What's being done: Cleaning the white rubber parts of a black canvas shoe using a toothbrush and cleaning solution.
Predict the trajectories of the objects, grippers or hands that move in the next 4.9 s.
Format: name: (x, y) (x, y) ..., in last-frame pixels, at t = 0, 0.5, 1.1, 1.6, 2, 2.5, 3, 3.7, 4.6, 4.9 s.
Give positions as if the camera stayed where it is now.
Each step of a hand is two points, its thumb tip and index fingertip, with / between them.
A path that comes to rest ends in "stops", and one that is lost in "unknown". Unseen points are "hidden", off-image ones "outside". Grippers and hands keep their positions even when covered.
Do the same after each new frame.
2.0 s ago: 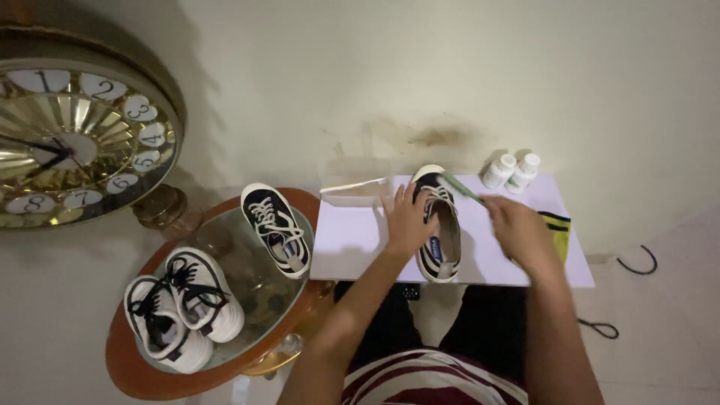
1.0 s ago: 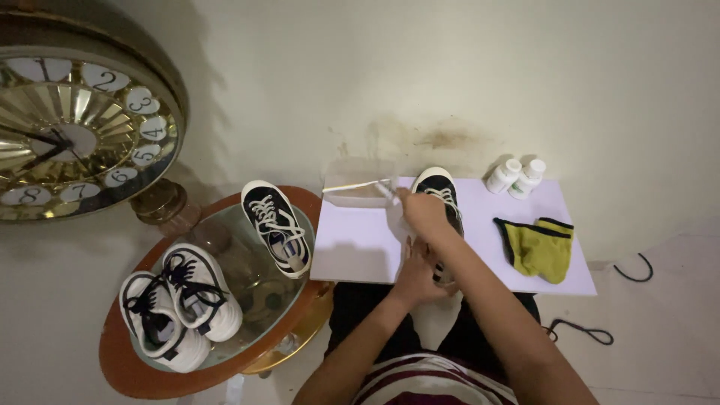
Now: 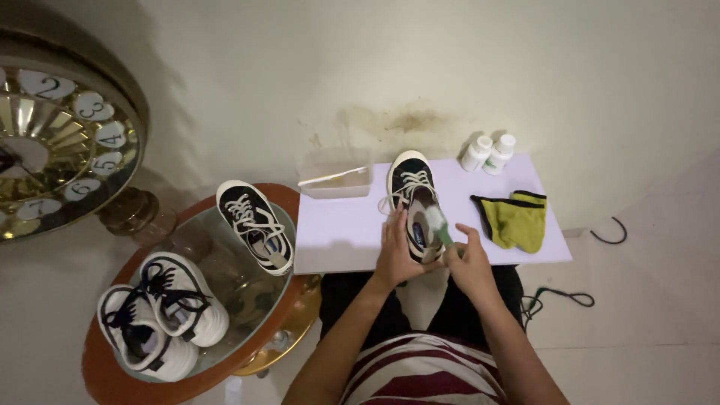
green cleaning brush: (442, 232) (421, 233) (416, 234) (421, 216) (418, 212) (415, 216) (413, 216) (411, 215) stops
left hand: (443, 267)/(404, 208) (404, 237)/(394, 206) (437, 259)/(401, 207) (436, 260)/(402, 205) (437, 258)/(401, 205) (434, 262)/(404, 208) stops
right hand: (454, 251)/(458, 227) (430, 241)/(426, 238) (422, 236)/(419, 244) (427, 218)/(425, 223) (422, 215)/(420, 221) (415, 213)/(413, 215) (410, 224)/(407, 229) (410, 227)/(405, 224) (412, 220)/(403, 227) (407, 208)/(409, 215)

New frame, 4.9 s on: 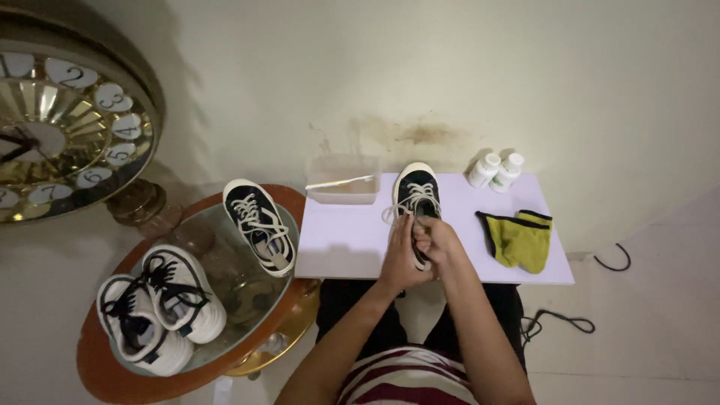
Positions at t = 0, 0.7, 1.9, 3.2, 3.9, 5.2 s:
black canvas shoe with white laces: (417, 214) (419, 214) (419, 217) (419, 214) (420, 213) (427, 192)
left hand: (439, 268)/(411, 214) (439, 271)/(414, 214) (442, 274)/(418, 217) (443, 269)/(416, 212) (443, 272)/(413, 213) (448, 255)/(420, 197)
right hand: (418, 217)/(420, 224) (432, 218)/(433, 212) (435, 224)/(440, 224) (432, 221)/(427, 221) (433, 239)/(431, 235) (432, 233)/(421, 228)

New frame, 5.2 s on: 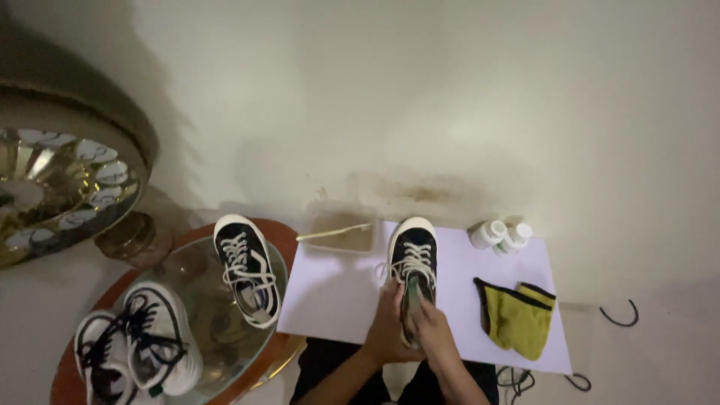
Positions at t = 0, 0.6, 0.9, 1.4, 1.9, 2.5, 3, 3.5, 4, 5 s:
green cleaning brush: (414, 295) (419, 313) (413, 306) (414, 312) (409, 309) (404, 288) (400, 294) (400, 321) (404, 329) (420, 349)
black canvas shoe with white laces: (413, 277) (410, 286) (406, 283) (407, 284) (402, 284) (400, 281) (397, 282) (395, 281) (395, 283) (403, 297)
left hand: (431, 353)/(404, 285) (426, 358)/(399, 294) (430, 351)/(396, 293) (428, 362)/(393, 294) (425, 354)/(392, 296) (420, 360)/(390, 287) (421, 357)/(387, 284) (418, 353)/(383, 283) (417, 348)/(381, 291) (410, 280)/(403, 274)
right hand: (416, 315)/(406, 303) (426, 332)/(409, 330) (416, 322)/(404, 316) (418, 337)/(402, 326) (416, 330)/(405, 326) (401, 295)/(396, 285) (402, 310)/(400, 305) (410, 339)/(408, 339) (416, 351)/(407, 346) (432, 370)/(416, 360)

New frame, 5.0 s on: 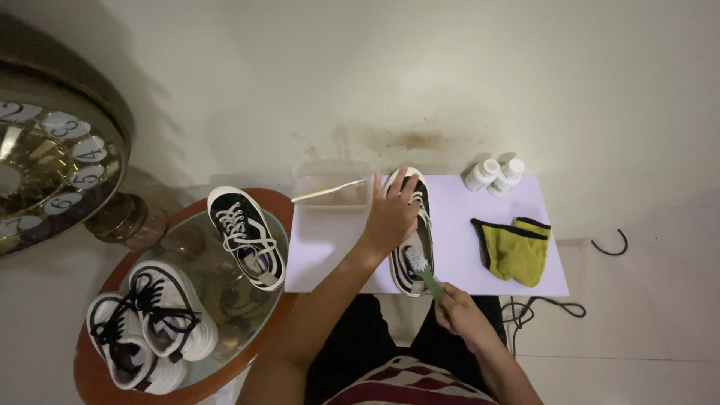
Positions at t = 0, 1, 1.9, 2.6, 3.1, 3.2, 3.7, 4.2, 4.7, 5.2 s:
green cleaning brush: (429, 279) (411, 238) (415, 252) (408, 240) (412, 233) (410, 231) (410, 235) (410, 243) stops
left hand: (416, 216)/(410, 210) (402, 240)/(402, 210) (400, 238)/(400, 215) (428, 299)/(402, 241) (428, 299)/(402, 242) (429, 299)/(399, 240) stops
right hand: (441, 294)/(425, 290) (413, 250)/(402, 247) (420, 275)/(413, 258) (406, 236)/(399, 236) (413, 235)/(406, 229) (410, 237)/(401, 235) (410, 246)/(404, 234) (408, 262)/(404, 238) (414, 259)/(406, 244) (414, 260)/(408, 245)

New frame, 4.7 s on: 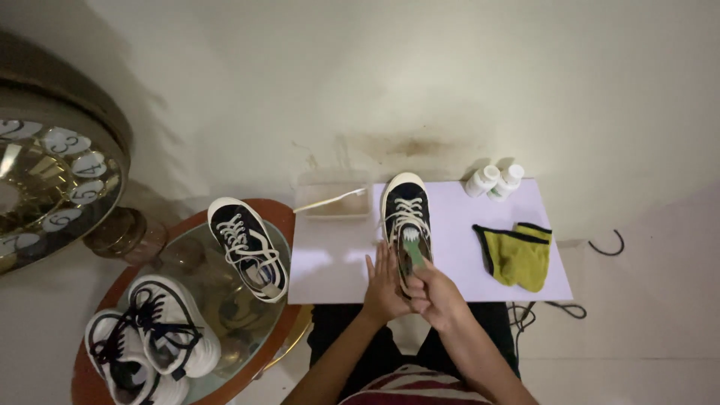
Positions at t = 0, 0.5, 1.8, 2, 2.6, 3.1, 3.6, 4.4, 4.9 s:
green cleaning brush: (415, 253) (415, 254) (416, 245) (415, 240) (409, 235) (405, 240) (409, 254) (425, 284) (418, 280)
right hand: (415, 269)/(407, 254) (415, 269)/(408, 254) (418, 256)/(422, 258) (418, 251)/(423, 255) (407, 240)/(404, 237) (395, 256)/(400, 255) (409, 260)/(405, 255) (442, 290)/(435, 284) (426, 292)/(430, 285)

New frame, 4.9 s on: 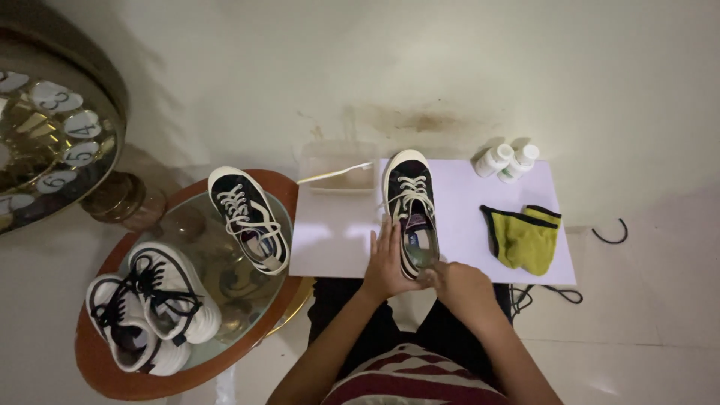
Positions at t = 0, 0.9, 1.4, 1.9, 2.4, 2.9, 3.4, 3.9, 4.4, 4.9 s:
green cleaning brush: (425, 264) (441, 241) (437, 228) (441, 228) (428, 227) (421, 224) (416, 222) (420, 221) stops
left hand: (435, 284)/(398, 219) (419, 209)/(418, 202) (425, 213)/(427, 205) (412, 215)/(425, 196) (415, 218)/(425, 198) (410, 218)/(419, 204) (403, 230)/(402, 207) (434, 288)/(401, 237) stops
right hand: (432, 277)/(437, 270) (457, 248)/(446, 238) (444, 232)/(448, 234) (448, 228)/(449, 241) (431, 234)/(426, 245) (424, 230)/(417, 234) (417, 221)/(415, 223) (421, 219)/(419, 221) (428, 221)/(428, 225) (423, 229)/(413, 233)

